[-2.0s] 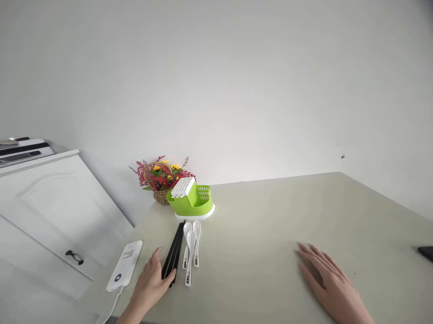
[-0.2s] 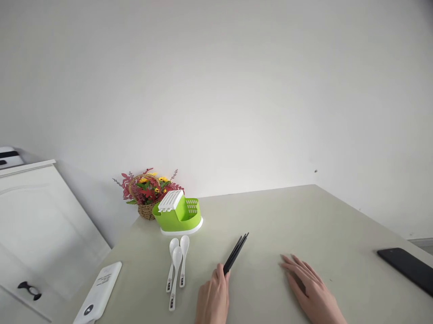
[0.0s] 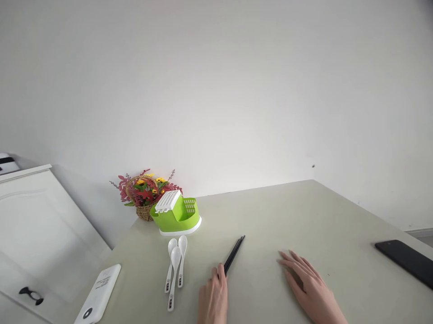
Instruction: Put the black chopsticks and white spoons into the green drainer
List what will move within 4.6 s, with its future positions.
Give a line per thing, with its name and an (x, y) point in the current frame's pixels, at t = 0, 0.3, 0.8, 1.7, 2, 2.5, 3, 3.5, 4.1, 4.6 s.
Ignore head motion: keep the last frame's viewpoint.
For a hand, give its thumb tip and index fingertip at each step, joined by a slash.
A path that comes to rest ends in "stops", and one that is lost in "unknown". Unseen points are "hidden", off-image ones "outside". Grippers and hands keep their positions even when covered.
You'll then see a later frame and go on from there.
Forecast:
pair of black chopsticks: (227, 265) (229, 264) (227, 277) stops
pair of black chopsticks: (228, 265) (230, 264) (236, 282) stops
white spoon: (174, 274) (174, 274) (174, 274) (178, 260) (177, 259) (217, 250) (264, 259) (269, 260) (270, 274) (270, 274)
two white spoons: (177, 260) (177, 260) (177, 260) (180, 258) (179, 258) (220, 249) (268, 258) (273, 259) (275, 274) (275, 274)
left hand: (219, 280)/(221, 271) (212, 281)/(220, 266) (206, 265)/(199, 254) (177, 269)/(173, 263) (172, 275)/(175, 267) (207, 271)/(214, 256) (253, 278)/(260, 258) (256, 278)/(264, 258) (229, 238)/(226, 231) (169, 210)/(171, 201)
right hand: (286, 273)/(279, 260) (286, 271)/(278, 260) (287, 272)/(280, 261) (288, 275)/(281, 263) (287, 275)/(280, 265) (286, 271)/(279, 262) (288, 266)/(282, 251) (291, 267)/(283, 247) (289, 271)/(284, 254) (296, 271)/(298, 251)

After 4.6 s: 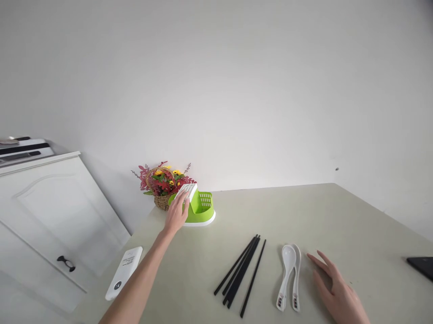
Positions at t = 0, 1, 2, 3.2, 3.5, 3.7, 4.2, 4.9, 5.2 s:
green drainer: (194, 208) (262, 208) (265, 213) stops
pair of black chopsticks: (237, 265) (237, 265) (239, 263) (216, 251) (195, 248) (196, 247) (189, 246) (225, 248) (223, 248)
left hand: (189, 200)/(190, 192) (268, 198)/(268, 192) (232, 273)/(230, 270) (210, 257)/(203, 263) (192, 258)/(186, 266) (191, 257)/(189, 264) (189, 263)/(191, 268) (218, 279)/(224, 279) (221, 279)/(225, 274)
right hand: (315, 271)/(317, 252) (315, 269)/(311, 256) (317, 271)/(311, 257) (316, 274)/(313, 261) (317, 275)/(314, 262) (317, 274)/(314, 262) (320, 274)/(315, 263) (222, 235)/(228, 249) (217, 239)/(221, 250)

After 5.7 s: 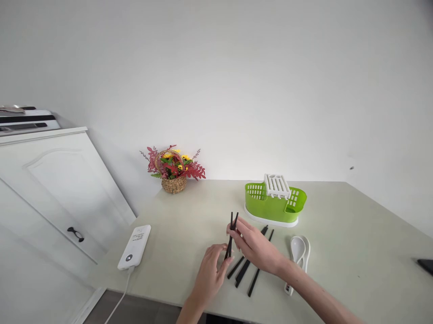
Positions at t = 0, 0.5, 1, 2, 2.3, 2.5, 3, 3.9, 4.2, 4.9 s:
pair of black chopsticks: (231, 238) (232, 242) (243, 246) (262, 184) (262, 181) stops
pair of black chopsticks: (246, 265) (246, 265) (246, 265) (246, 265) (246, 265) (246, 265) (246, 265) (237, 239) (235, 242) (231, 208)
left hand: (230, 256)/(232, 251) (232, 257)/(234, 259) (237, 263)/(234, 264) (230, 253)/(231, 264) (231, 253)/(231, 263) (231, 252)/(231, 262) (237, 259)/(237, 261) (233, 243)/(230, 245) (239, 243)/(244, 244) (240, 214)/(237, 210)
right hand: (232, 231)/(230, 238) (234, 233)/(232, 242) (251, 226)/(254, 239) (260, 163)/(264, 170) (262, 165)/(266, 160) (260, 180)/(269, 164) (270, 185)/(274, 170) (353, 280)/(348, 271) (349, 280)/(347, 273) (349, 282)/(347, 274)

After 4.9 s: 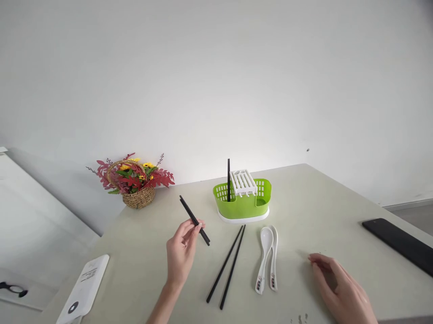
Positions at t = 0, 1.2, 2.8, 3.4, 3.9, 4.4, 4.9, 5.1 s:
pair of black chopsticks: (195, 221) (249, 235) (218, 173) (225, 177) stops
pair of black chopsticks: (229, 266) (229, 266) (229, 266) (229, 266) (229, 266) (233, 261) (210, 257) (210, 250)
left hand: (199, 228)/(199, 222) (255, 236)/(251, 237) (219, 165)/(215, 166) (229, 172)/(226, 173) (210, 200)/(212, 209) (241, 255)/(236, 251) (223, 253)/(223, 257) (215, 244)/(220, 249)
right hand: (313, 269)/(311, 261) (286, 258)/(291, 282) (286, 258)/(288, 275) (282, 255)/(286, 273) (283, 258)/(286, 275) (281, 264)/(287, 279) stops

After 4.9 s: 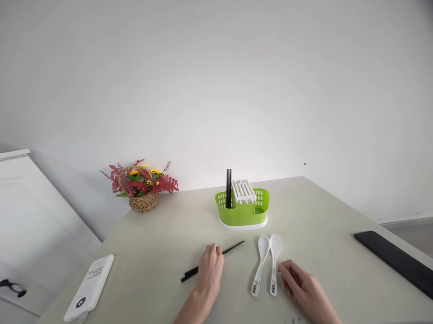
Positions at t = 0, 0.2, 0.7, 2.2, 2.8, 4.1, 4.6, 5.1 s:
pair of black chopsticks: (212, 261) (212, 253) (219, 225) (216, 221) (210, 215) (209, 221) (201, 223) (210, 178)
left hand: (224, 257)/(224, 260) (217, 248)/(221, 253) (222, 225)/(218, 221) (218, 222)/(217, 221) (213, 218)/(212, 217) (211, 219)/(211, 222) (199, 219)/(196, 222) (218, 179)/(213, 180)
right hand: (279, 268)/(283, 283) (279, 267)/(282, 283) (281, 264)/(284, 280) (280, 264)/(285, 282) (280, 264)/(282, 281) (226, 223)/(228, 236) (227, 231)/(226, 236) (227, 243)/(221, 234)

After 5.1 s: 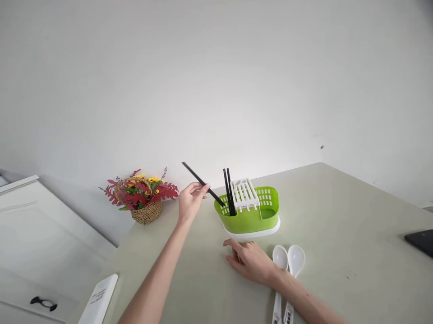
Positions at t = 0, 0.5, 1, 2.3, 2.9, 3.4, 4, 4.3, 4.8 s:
pair of black chopsticks: (204, 184) (220, 192) (224, 192) stops
white spoon: (294, 274) (294, 274) (294, 274) (296, 277) (307, 249) (231, 196) (235, 210) stops
left hand: (210, 186)/(206, 186) (225, 191)/(221, 194) (224, 191)/(222, 191) (217, 232)/(221, 239) (218, 234)/(222, 241) stops
right hand: (230, 259)/(224, 248) (232, 259)/(224, 247) (233, 256)/(224, 246) (296, 249)/(299, 256) (310, 225)/(320, 235) (240, 192)/(241, 188) (237, 213)/(232, 216) (235, 215)/(232, 216) (306, 264)/(296, 259)

